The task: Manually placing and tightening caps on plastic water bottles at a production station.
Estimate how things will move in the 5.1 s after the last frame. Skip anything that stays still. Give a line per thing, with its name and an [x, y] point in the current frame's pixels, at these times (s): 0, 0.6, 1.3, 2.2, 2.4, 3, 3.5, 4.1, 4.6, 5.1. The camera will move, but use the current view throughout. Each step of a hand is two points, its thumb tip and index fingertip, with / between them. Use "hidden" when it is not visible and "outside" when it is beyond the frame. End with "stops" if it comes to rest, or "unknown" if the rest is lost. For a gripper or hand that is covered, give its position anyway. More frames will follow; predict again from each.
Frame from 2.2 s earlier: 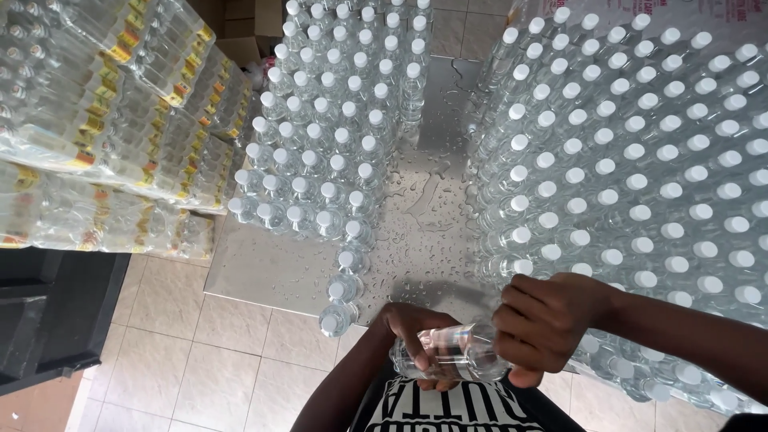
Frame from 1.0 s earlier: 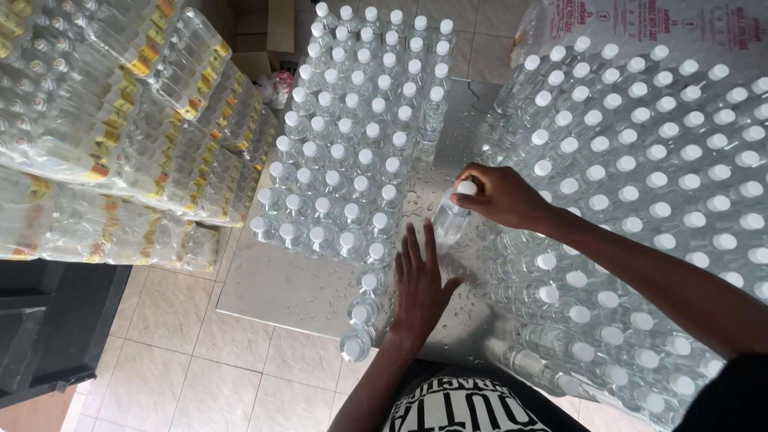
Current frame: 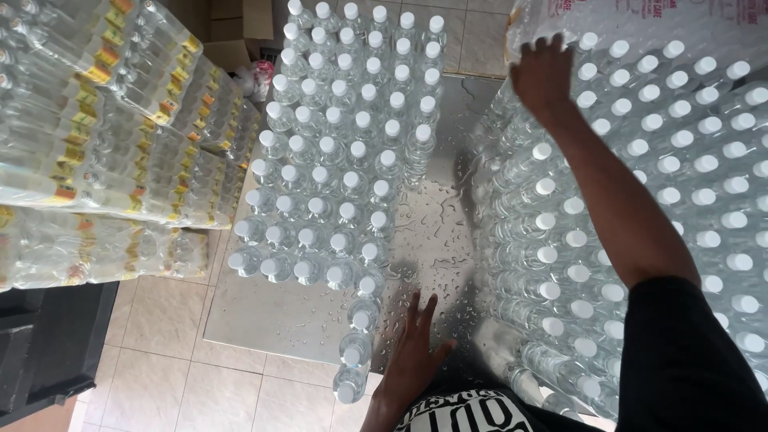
clear water bottle with white cap: [516, 86] [470, 162] [467, 303] [482, 348] [479, 380] [467, 400] [481, 411] [479, 400] [460, 303] [448, 271]
left hand: [454, 342]/[433, 296] [454, 324]/[436, 287] [490, 321]/[475, 302] [508, 390]/[482, 339] outside/[481, 365] outside/[464, 374] outside/[490, 403] outside/[488, 415] [457, 345]/[439, 306] [437, 302]/[422, 268]
right hand: [510, 64]/[529, 51] [474, 157]/[482, 142] [556, 258]/[546, 233] [533, 328]/[515, 293] [517, 361]/[508, 332] [513, 410]/[518, 372] [520, 413]/[533, 374] [518, 385]/[516, 376] [471, 259]/[490, 277] [456, 241]/[463, 244]

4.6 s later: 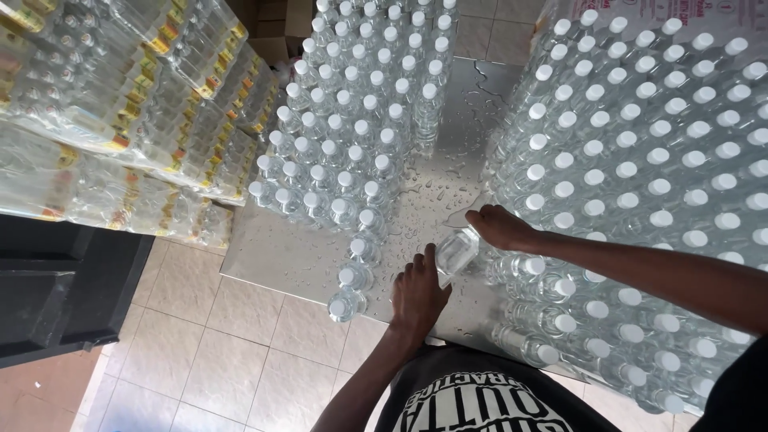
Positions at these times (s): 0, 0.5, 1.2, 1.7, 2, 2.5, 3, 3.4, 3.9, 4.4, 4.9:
clear water bottle with white cap: [454, 254] [443, 217] [419, 138] stops
clear water bottle with white cap: hidden hidden hidden hidden [514, 135] [450, 220] [447, 255] [447, 269] [465, 279] [464, 287] [455, 310]
left hand: [447, 288]/[432, 250] [431, 248]/[418, 210] [439, 299]/[412, 263] [431, 300]/[412, 265] [438, 315]/[422, 278] [464, 277]/[419, 222] [468, 268]/[455, 259] [473, 280]/[458, 273] [488, 312]/[466, 275] [464, 319]/[452, 272] [452, 344]/[450, 293]
right hand: [468, 216]/[485, 236] [451, 185]/[459, 195] [415, 124]/[420, 114] [499, 108]/[512, 103] [511, 120]/[529, 111] [460, 215]/[459, 198] [511, 220]/[511, 189] [545, 235]/[537, 216] [497, 248]/[481, 226] [487, 252]/[535, 277] [497, 299]/[501, 288]

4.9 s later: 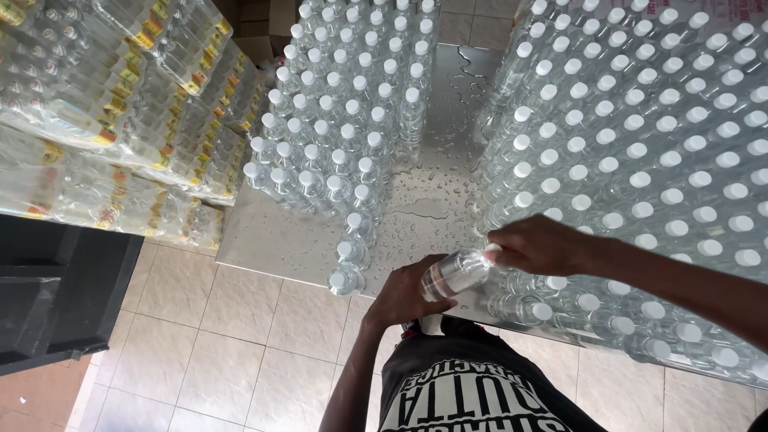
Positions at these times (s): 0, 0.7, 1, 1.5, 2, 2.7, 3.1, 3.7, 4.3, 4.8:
clear water bottle with white cap: [454, 276] [452, 284] [458, 302] [451, 277] [459, 243] [418, 160] [404, 140] stops
clear water bottle with white cap: hidden hidden hidden hidden hidden hidden hidden hidden [468, 114] [457, 219]
left hand: [453, 304]/[448, 257] [443, 319]/[453, 274] [429, 335]/[465, 322] [435, 299]/[457, 291] [451, 273]/[437, 231] [442, 250]/[409, 211] [445, 278]/[417, 245] [440, 286]/[420, 252] [449, 253]/[435, 224] [480, 226]/[465, 207]
right hand: [494, 260]/[496, 251] [494, 277]/[505, 272] [502, 316]/[495, 268] [488, 218]/[510, 236] [498, 236]/[487, 221] [412, 149]/[419, 142] [403, 149]/[404, 116] [496, 61]/[504, 50] [471, 106]/[479, 92] [461, 177]/[459, 157]

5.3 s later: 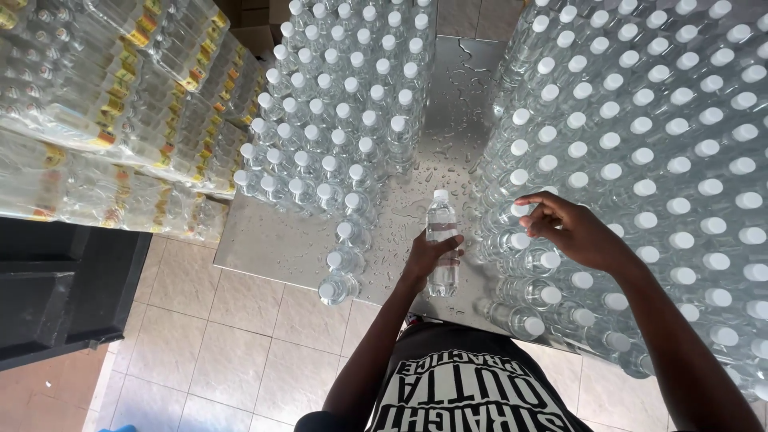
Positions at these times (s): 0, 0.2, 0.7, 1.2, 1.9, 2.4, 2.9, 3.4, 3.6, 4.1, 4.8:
clear water bottle with white cap: [442, 242] [443, 242] [448, 257] [452, 257] [454, 280] [451, 310] [438, 240] [419, 211] [405, 180] [396, 170] [396, 170]
left hand: [463, 237]/[451, 228] [464, 238]/[451, 228] [468, 290]/[456, 242] [451, 285]/[448, 237] [454, 320]/[466, 268] [438, 341]/[461, 333] [434, 249]/[447, 214] [442, 231]/[394, 193] [430, 264]/[395, 226] [431, 295]/[408, 259] [439, 301]/[429, 271]
right hand: [528, 227]/[517, 203] [512, 229]/[502, 211] [481, 232]/[475, 214] [492, 233]/[483, 246] [484, 284]/[497, 255] [489, 306]/[501, 292] [472, 203]/[495, 223] [419, 197]/[425, 185] [398, 168]/[408, 158] [406, 166]/[408, 139] [516, 248]/[529, 233]

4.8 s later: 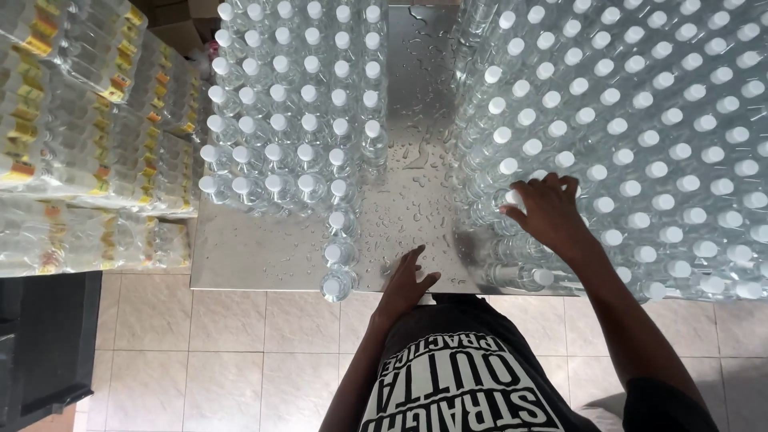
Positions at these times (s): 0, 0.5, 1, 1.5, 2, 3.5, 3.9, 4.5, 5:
clear water bottle with white cap: [504, 209] [463, 238] [420, 222] [432, 217] [457, 237] [467, 249] [461, 251] [462, 295] [440, 237]
left hand: [441, 273]/[424, 246] [476, 272]/[455, 212] [439, 228]/[422, 222] [450, 227]/[436, 219] [462, 272]/[456, 227] [460, 271]/[456, 226] [461, 279]/[456, 231] [444, 332]/[479, 315] [452, 273]/[430, 242]
right hand: [505, 206]/[514, 190] [482, 235]/[482, 208] [537, 197]/[531, 174] [523, 200]/[514, 185] [492, 220]/[483, 197] [507, 239]/[522, 235] [495, 227]/[505, 220] [514, 291]/[503, 257] [449, 187]/[478, 203]

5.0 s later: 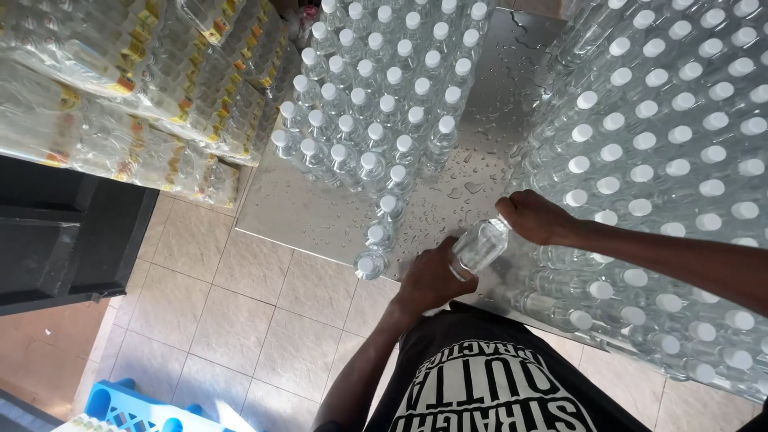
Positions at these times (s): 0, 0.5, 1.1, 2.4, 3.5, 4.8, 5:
clear water bottle with white cap: [478, 248] [462, 227] [428, 165] [427, 172] stops
clear water bottle with white cap: hidden hidden hidden [513, 246] [482, 234] [500, 270] [504, 266]
left hand: [480, 287]/[466, 251] [456, 255]/[446, 217] [458, 283]/[431, 243] [526, 283]/[507, 217] [505, 244]/[492, 230] [493, 303]/[503, 255] [495, 296]/[501, 250]
right hand: [500, 202]/[526, 226] [480, 195]/[486, 206] [430, 153]/[434, 141] [535, 244]/[532, 216] [561, 239]/[552, 218] [546, 280]/[543, 249] [546, 257]/[554, 273]

